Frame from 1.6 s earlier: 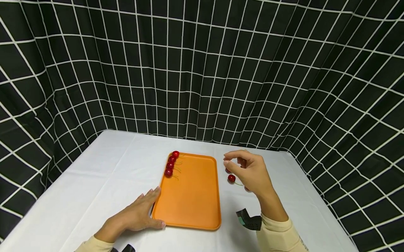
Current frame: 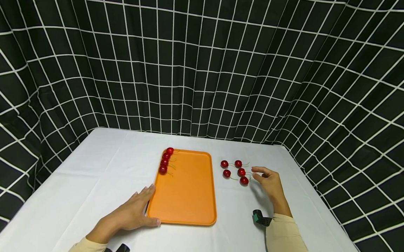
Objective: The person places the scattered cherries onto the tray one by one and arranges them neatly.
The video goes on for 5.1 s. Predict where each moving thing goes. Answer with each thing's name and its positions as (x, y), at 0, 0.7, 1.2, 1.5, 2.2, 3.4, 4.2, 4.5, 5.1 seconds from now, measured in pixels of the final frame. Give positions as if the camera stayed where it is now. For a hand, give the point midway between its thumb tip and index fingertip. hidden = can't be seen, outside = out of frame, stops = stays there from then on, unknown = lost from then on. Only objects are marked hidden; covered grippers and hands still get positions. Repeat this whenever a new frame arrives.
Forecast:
dark red cherry: (244, 181) (244, 181) (245, 181) (244, 181) (248, 175) (232, 158) (198, 155) (178, 159) (163, 174)
right hand: (257, 172) (254, 179) (253, 182) (253, 184) (255, 178) (242, 162) (207, 159) (187, 162) (172, 175)

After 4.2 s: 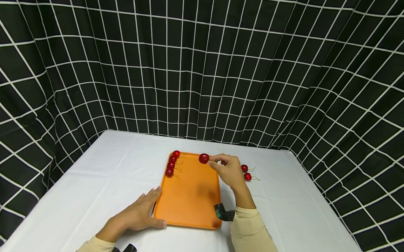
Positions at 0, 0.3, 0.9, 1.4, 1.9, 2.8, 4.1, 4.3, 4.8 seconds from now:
dark red cherry: (204, 158) (184, 162) (169, 176) (168, 180) stops
right hand: (212, 162) (193, 165) (178, 178) (177, 182) (176, 181) (183, 173) (261, 157) (265, 159) (263, 168)

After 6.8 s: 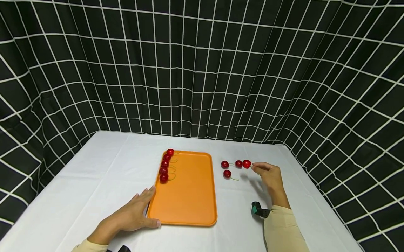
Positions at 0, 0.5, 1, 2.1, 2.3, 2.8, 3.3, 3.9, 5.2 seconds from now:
bright red cherry: (247, 164) (245, 157) (238, 155) (211, 165) (200, 167) (178, 168) (166, 170) (160, 181) (159, 186)
right hand: (256, 165) (255, 159) (250, 157) (222, 167) (212, 167) (190, 167) (178, 170) (170, 181) (169, 185)

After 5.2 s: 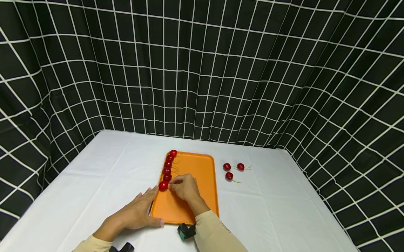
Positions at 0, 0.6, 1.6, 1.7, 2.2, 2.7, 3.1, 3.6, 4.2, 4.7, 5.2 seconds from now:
dark red cherry: (229, 176) (229, 176) (229, 176) (229, 176) (229, 176) (229, 176) (230, 177) (234, 170) (244, 160) (245, 155) (238, 154)
right hand: (173, 185) (193, 167) (241, 170) (241, 172) (239, 178) (238, 182) (240, 183) (241, 178) (251, 168) (254, 162) (248, 162)

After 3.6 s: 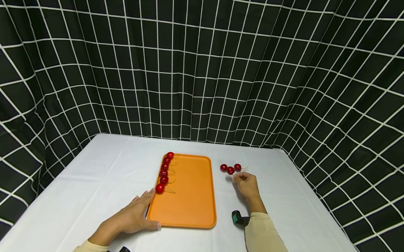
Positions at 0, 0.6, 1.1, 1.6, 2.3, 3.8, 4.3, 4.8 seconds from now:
dark red cherry: (230, 170) (240, 160) (241, 155) (234, 154) (195, 164) (157, 197) stops
right hand: (238, 178) (247, 168) (249, 162) (244, 162) (206, 171) (169, 199) (169, 198) (172, 196)

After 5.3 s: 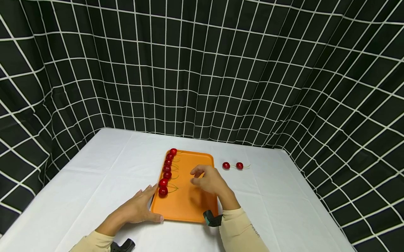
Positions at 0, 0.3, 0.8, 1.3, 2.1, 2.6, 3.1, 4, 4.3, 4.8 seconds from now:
dark red cherry: (239, 166) (239, 166) (239, 166) (239, 166) (239, 166) (240, 165) (245, 162) (252, 153) (250, 156) (240, 156)
right hand: (195, 178) (217, 166) (247, 156) (252, 159) (250, 167) (248, 171) (253, 166) (260, 159) (258, 161) (249, 163)

